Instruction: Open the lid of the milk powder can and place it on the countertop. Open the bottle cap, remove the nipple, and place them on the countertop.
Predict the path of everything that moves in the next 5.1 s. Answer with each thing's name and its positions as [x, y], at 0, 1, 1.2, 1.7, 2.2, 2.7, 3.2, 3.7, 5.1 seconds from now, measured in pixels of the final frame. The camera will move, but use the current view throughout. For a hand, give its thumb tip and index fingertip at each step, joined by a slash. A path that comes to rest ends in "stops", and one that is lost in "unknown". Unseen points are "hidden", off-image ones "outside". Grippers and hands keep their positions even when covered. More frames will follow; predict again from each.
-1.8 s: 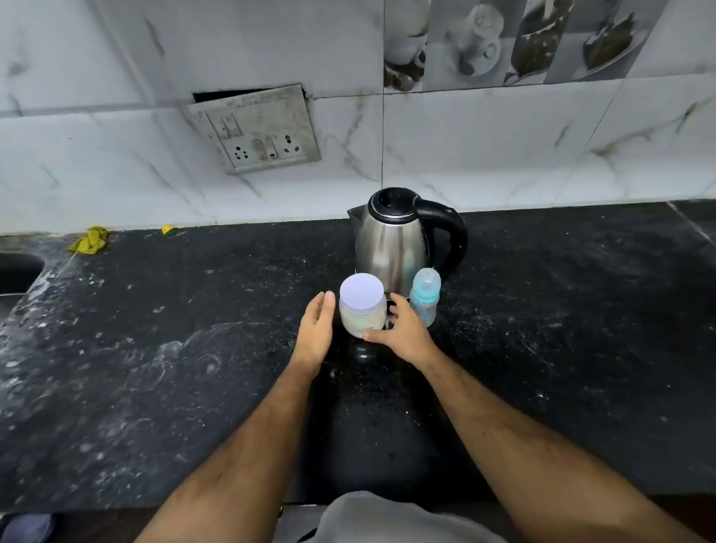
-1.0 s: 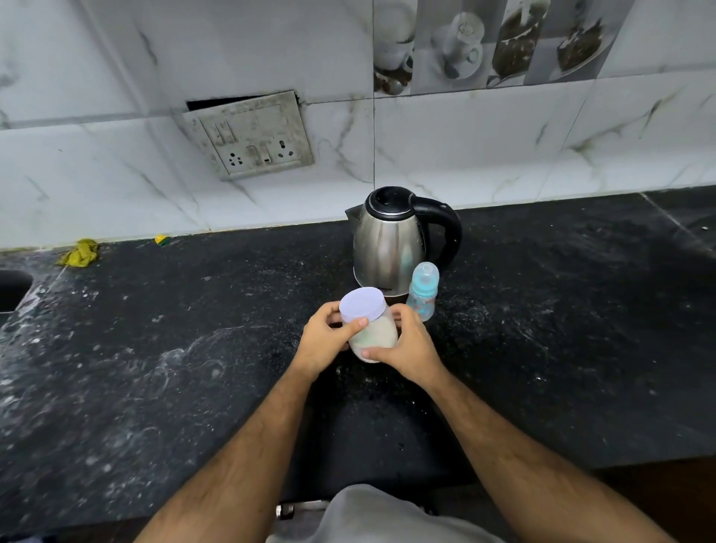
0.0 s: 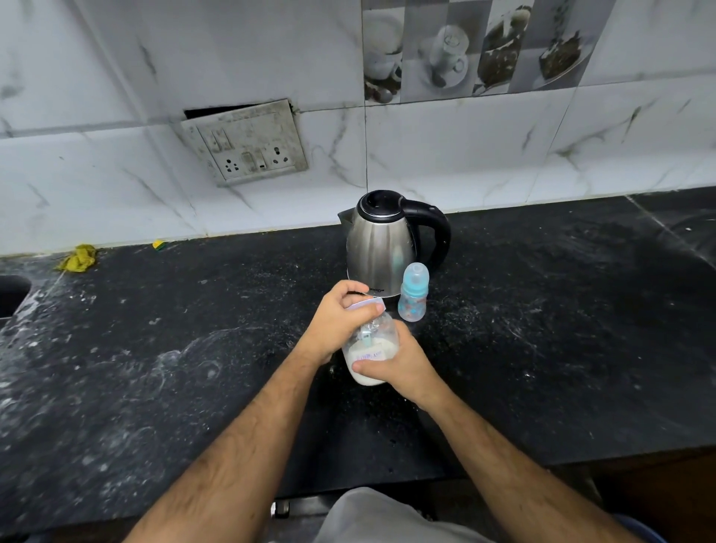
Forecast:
clear milk powder jar: [370, 348] [375, 351] [368, 360] [368, 358] [362, 360] [366, 343] [361, 337] [361, 336] [322, 328]
lavender jar lid: [365, 305] [366, 318] [359, 322] [359, 323] [353, 324] [303, 308] [285, 337] [285, 340] [281, 342]
small pale turquoise scoop: hidden hidden hidden hidden hidden [365, 327] [361, 322] [362, 321] [320, 315]
left hand: [383, 308]/[370, 294] [356, 328]/[344, 300] [377, 335]/[358, 300] [369, 336]/[350, 299] [370, 345]/[357, 292] [297, 290]/[308, 297] [284, 338]/[275, 331] [289, 341]/[268, 338] [300, 348]/[300, 336]
right hand: [353, 370]/[370, 327] [366, 374]/[381, 335] [357, 382]/[373, 340] [357, 380]/[376, 337] [348, 382]/[368, 336] [355, 370]/[376, 326] [349, 365]/[371, 323] [352, 363]/[375, 321] [315, 357]/[344, 311]

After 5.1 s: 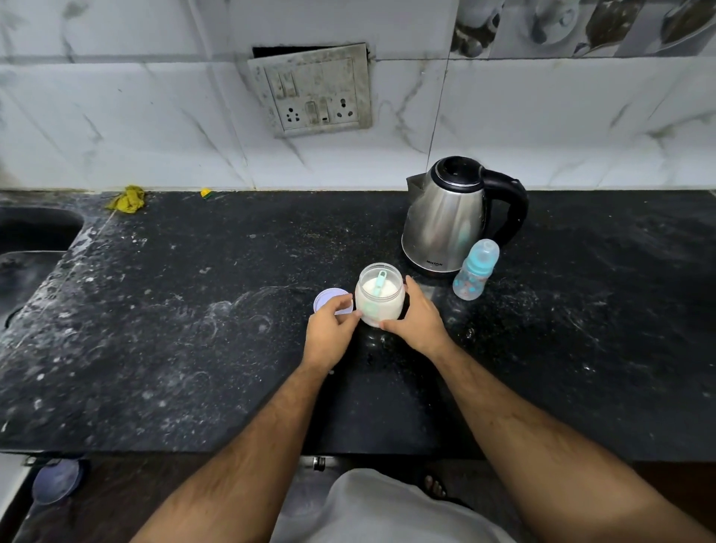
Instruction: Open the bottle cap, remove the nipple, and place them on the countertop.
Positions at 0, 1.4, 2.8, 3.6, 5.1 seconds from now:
clear baby bottle: [470, 284] [472, 284] [511, 341] [551, 340] [513, 323]
clear bottle cap: [484, 252] [483, 253] [514, 289] [499, 295] hidden
bottle nipple with turquoise ring: [479, 265] [479, 265] [515, 307] [562, 305] [509, 288]
left hand: [356, 314]/[356, 301] [478, 277]/[465, 258] [517, 291]/[510, 277] [507, 308]/[495, 280] [537, 291]/[525, 284]
right hand: [373, 324]/[402, 281] [466, 290]/[477, 273] [508, 339]/[507, 319] [545, 334]/[561, 314] [510, 328]/[520, 320]

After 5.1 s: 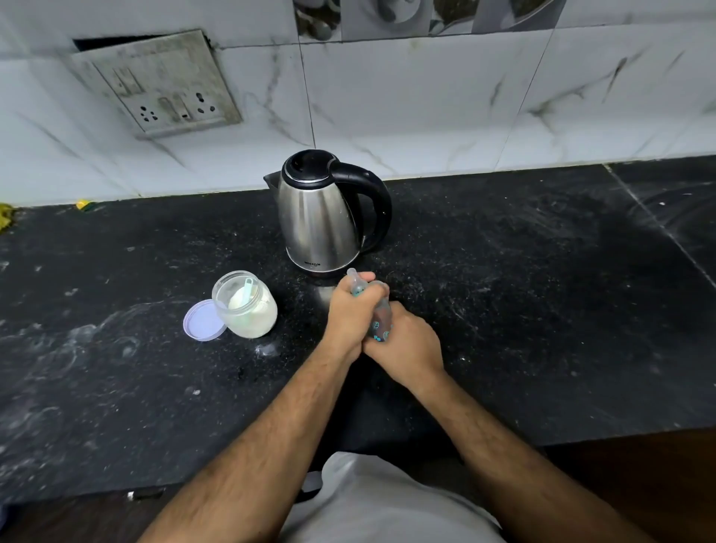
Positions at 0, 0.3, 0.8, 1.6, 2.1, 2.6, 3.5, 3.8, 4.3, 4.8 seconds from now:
clear baby bottle: [378, 321] [375, 340] [375, 319] [374, 332] [369, 342] [373, 334] [393, 335] [394, 334] [355, 335] [315, 335]
bottle nipple with turquoise ring: [359, 288] [361, 299] [366, 289] [360, 293] [352, 305] [356, 308] [346, 300] stops
left hand: [388, 288]/[379, 282] [386, 286]/[389, 263] [384, 265]/[371, 259] [381, 300]/[371, 268] [377, 306]/[356, 277] [358, 317]/[347, 287] [359, 312]/[345, 288] [359, 314]/[336, 280] [330, 340]/[334, 328] [300, 350]/[304, 334]
right hand: [366, 328]/[380, 318] [361, 345]/[355, 348] [358, 330]/[370, 314] [352, 341]/[363, 315] [344, 357]/[357, 329] [352, 353]/[368, 321] [378, 353]/[392, 322] [377, 353]/[391, 323] [344, 356]/[353, 327] [304, 357]/[315, 327]

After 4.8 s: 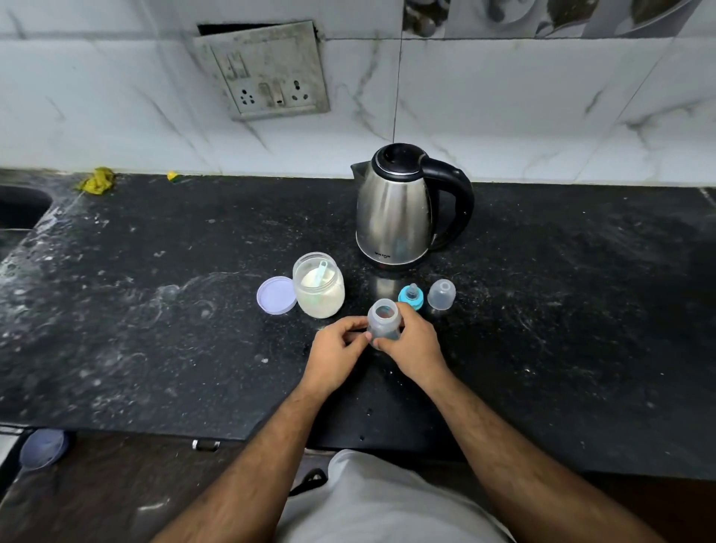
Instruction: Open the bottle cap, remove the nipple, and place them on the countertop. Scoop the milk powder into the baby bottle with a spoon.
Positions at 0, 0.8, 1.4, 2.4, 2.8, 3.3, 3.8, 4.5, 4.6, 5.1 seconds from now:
small pale turquoise scoop: [320, 272] [320, 272] [327, 281] [339, 286] [340, 286] [342, 286] [349, 281] [346, 279] [345, 277] [380, 277]
left hand: [367, 336]/[372, 321] [310, 311]/[284, 293] [335, 315]/[322, 267] [337, 319]/[324, 264] [337, 317]/[327, 262] [335, 315]/[323, 262] [335, 313]/[324, 261] [335, 312]/[327, 264] [335, 311]/[327, 264] [334, 307]/[317, 261]
right hand: [371, 343]/[383, 316] [385, 284]/[374, 273] [323, 267]/[318, 271] [334, 270]/[332, 271] [347, 284]/[343, 276] [343, 280]/[348, 284] [355, 277]/[352, 280] [354, 276]/[349, 281] [356, 275]/[351, 279] [394, 282]/[390, 288]

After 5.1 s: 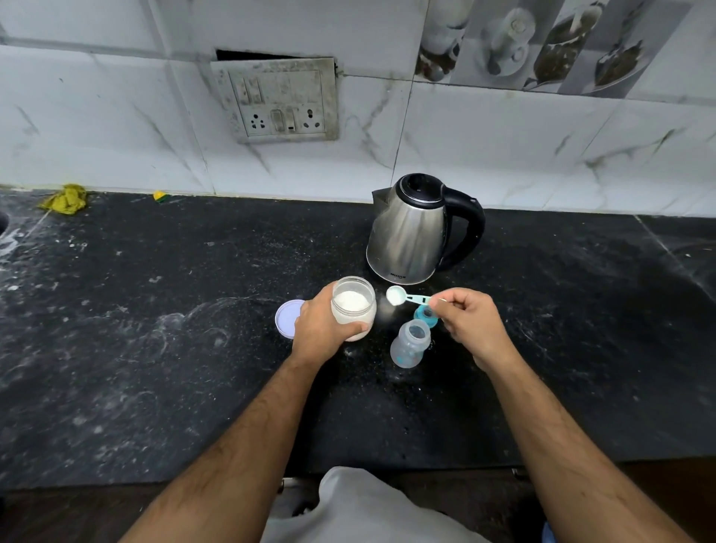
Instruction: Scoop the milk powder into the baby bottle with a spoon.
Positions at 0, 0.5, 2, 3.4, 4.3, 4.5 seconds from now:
small pale turquoise scoop: [411, 298] [438, 324] [428, 335] [396, 305] [361, 302] [364, 301]
left hand: [368, 328]/[346, 284] [389, 357]/[372, 334] [414, 354]/[406, 323] [349, 328]/[346, 327] [347, 328]/[335, 302] [348, 328]/[335, 302]
right hand: [432, 302]/[430, 308] [458, 329]/[455, 332] [447, 349]/[445, 342] [413, 315]/[410, 310] [374, 290]/[367, 294] [367, 287]/[365, 290]

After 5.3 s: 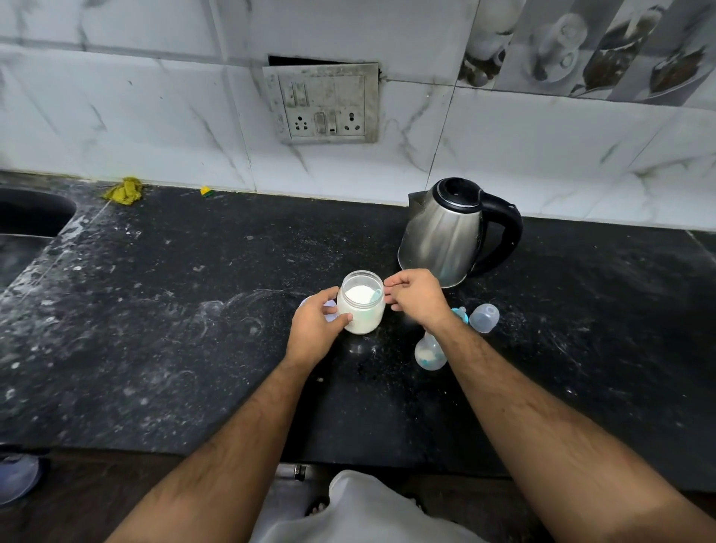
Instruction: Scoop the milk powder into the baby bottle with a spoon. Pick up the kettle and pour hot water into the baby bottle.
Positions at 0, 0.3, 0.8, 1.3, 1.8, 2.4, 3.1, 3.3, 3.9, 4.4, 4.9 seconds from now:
clear baby bottle: [431, 350] [431, 350] [436, 345] [433, 340] [435, 341] [435, 340] [433, 342] [429, 350] [415, 365] [410, 365] [405, 365]
steel kettle with black handle: [445, 233] [445, 233] [445, 233] [445, 233] [446, 237] [478, 234] [548, 325] [551, 362] [528, 393] [533, 395] [533, 388]
left hand: [350, 318]/[344, 291] [381, 350]/[377, 341] [448, 362]/[434, 327] [443, 359]/[430, 327] [447, 358]/[432, 328] [444, 358]/[434, 329] [440, 360]/[429, 333] [436, 370]/[427, 338] [424, 388]/[419, 349] [420, 390]/[411, 347] [412, 392]/[409, 349]
right hand: [392, 292]/[385, 290] [433, 284]/[423, 278] [516, 250]/[540, 230] [489, 235]/[494, 225] [493, 244]/[494, 238] [529, 230]/[536, 231] [623, 338]/[629, 343] [629, 379]/[644, 387] [602, 393]/[620, 403] [592, 372]/[616, 380] [583, 360]/[597, 363]

